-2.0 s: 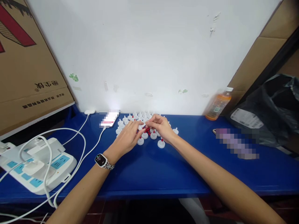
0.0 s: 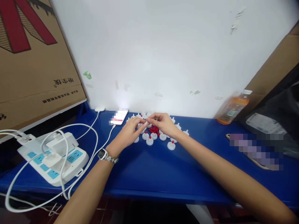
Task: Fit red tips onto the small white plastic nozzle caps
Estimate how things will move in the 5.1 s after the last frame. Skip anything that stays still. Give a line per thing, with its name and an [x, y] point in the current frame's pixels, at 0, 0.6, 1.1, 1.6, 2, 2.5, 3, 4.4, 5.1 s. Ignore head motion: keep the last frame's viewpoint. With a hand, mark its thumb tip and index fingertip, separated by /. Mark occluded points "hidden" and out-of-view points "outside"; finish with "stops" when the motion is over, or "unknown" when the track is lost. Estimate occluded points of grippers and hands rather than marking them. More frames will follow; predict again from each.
white nozzle cap: [143, 126] [151, 124] hidden hidden hidden hidden hidden hidden hidden
white nozzle cap: [136, 139] [136, 139] [141, 145] [144, 129] [149, 121] [153, 127] [153, 128] [143, 126] hidden
white nozzle cap: hidden hidden hidden hidden hidden hidden hidden [130, 136] [139, 124]
left hand: [147, 124]/[147, 125] [147, 122]/[145, 126] [147, 151]/[142, 145] [146, 133]/[145, 128] [150, 124]/[147, 128] [154, 131]/[152, 130] [154, 132]/[154, 128] [134, 133]/[132, 134] [142, 124]/[144, 125]
right hand: [147, 119]/[147, 121] [154, 129]/[155, 129] [152, 126]/[154, 128] [152, 126]/[153, 128] [152, 127]/[153, 129] [154, 122]/[157, 125] [152, 122]/[155, 125] [145, 123]/[143, 123] [149, 128]/[150, 129]

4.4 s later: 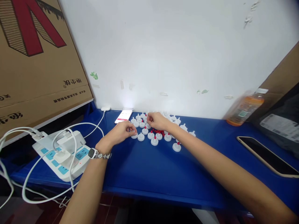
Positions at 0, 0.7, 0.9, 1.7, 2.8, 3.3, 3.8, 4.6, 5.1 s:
white nozzle cap: [134, 135] [144, 124] [142, 126] [153, 129] [161, 134] [164, 139] [163, 139] stops
white nozzle cap with red tip: [155, 142] [155, 142] [155, 142] [155, 142] [155, 142] [155, 142] [162, 142] [152, 127] [149, 128]
left hand: [139, 133]/[136, 133] [147, 123]/[148, 125] [147, 128]/[147, 122] [159, 133]/[155, 113] [157, 132]/[152, 115] [147, 138]/[143, 134] [149, 139]/[145, 135] stops
right hand: [149, 123]/[148, 122] [153, 128]/[154, 129] [155, 127]/[154, 129] [158, 121]/[159, 122] [159, 128]/[161, 131] [169, 134]/[168, 136] [161, 138]/[159, 141] [151, 127]/[152, 128] [150, 127]/[147, 127]

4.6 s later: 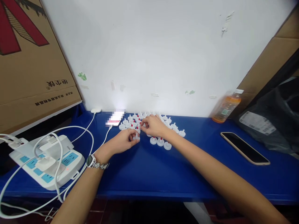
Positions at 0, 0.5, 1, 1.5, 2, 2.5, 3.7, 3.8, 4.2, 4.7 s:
white nozzle cap: [136, 138] [135, 136] [140, 133] [145, 130] [146, 133] [145, 131] [145, 134] stops
white nozzle cap: hidden hidden hidden hidden hidden [137, 129] [141, 130] [142, 130] [142, 131] [142, 134]
left hand: [141, 140]/[139, 139] [141, 139]/[137, 138] [144, 134]/[141, 138] [148, 135]/[147, 134] [150, 137]/[151, 131] [142, 134]/[138, 127] [143, 127]/[143, 129] [142, 126]/[145, 129] [148, 132]/[149, 130] [149, 133]/[146, 133]
right hand: [142, 128]/[143, 129] [141, 128]/[139, 128] [149, 130]/[150, 131] [147, 124]/[149, 127] [146, 126]/[150, 128] [147, 128]/[149, 128] [152, 131]/[153, 131] [151, 132]/[153, 132] [151, 126]/[151, 127] [146, 130]/[147, 132]

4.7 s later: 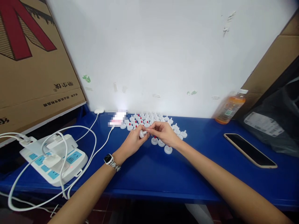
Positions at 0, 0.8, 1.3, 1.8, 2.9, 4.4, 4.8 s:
white nozzle cap: [143, 134] [141, 123] [140, 128] hidden hidden hidden hidden
white nozzle cap: hidden hidden hidden [130, 131] [142, 130] [146, 135] [141, 134]
left hand: [150, 134]/[147, 133] [135, 131]/[136, 126] [128, 135]/[130, 136] [131, 132]/[134, 133] [146, 134]/[145, 132] [150, 138]/[148, 135] [133, 132]/[135, 131]
right hand: [147, 130]/[148, 132] [143, 123]/[144, 124] [138, 126]/[139, 126] [134, 118]/[135, 119] [156, 124]/[152, 125] [147, 129]/[149, 132] [146, 136]/[147, 138]

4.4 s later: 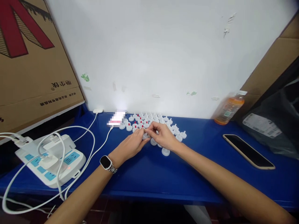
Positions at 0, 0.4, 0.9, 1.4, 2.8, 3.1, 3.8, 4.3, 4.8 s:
white nozzle cap: [145, 136] [140, 135] [138, 135] [138, 135] hidden hidden hidden hidden hidden
white nozzle cap: hidden hidden hidden [125, 128] [145, 136] [146, 134] [140, 134] [141, 138] [143, 137]
left hand: [150, 138]/[147, 135] [132, 133]/[134, 132] [126, 139]/[125, 142] [128, 130]/[127, 130] [148, 139]/[144, 138] [151, 138]/[145, 139] [137, 128]/[131, 131] [131, 136]/[126, 140] [131, 137]/[127, 140]
right hand: [146, 130]/[148, 133] [146, 136]/[146, 139] [134, 123]/[135, 124] [132, 116]/[133, 117] [150, 128]/[149, 131] [150, 126]/[155, 129] [142, 129]/[145, 129] [140, 135]/[141, 135] [137, 126]/[139, 126]

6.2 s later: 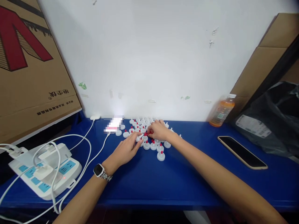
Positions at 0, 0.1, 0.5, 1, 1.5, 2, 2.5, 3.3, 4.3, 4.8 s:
white nozzle cap: [139, 138] [140, 139] [138, 138] [140, 137] [141, 139] [141, 138] [134, 135] [121, 127] hidden hidden
left hand: [143, 141]/[143, 136] [143, 141]/[143, 137] [143, 140]/[142, 136] [143, 140]/[142, 135] [145, 142]/[145, 137] [145, 141]/[145, 134] [120, 127]/[122, 135] [126, 141]/[119, 150] [147, 135]/[146, 130] [145, 137]/[143, 133]
right hand: [149, 135]/[150, 135] [149, 134]/[150, 136] [147, 131]/[148, 132] [146, 130]/[146, 133] [145, 133]/[147, 135] [142, 131]/[148, 135] [131, 134]/[135, 135] [122, 125]/[121, 125] [151, 136]/[153, 136] [151, 134]/[152, 133]

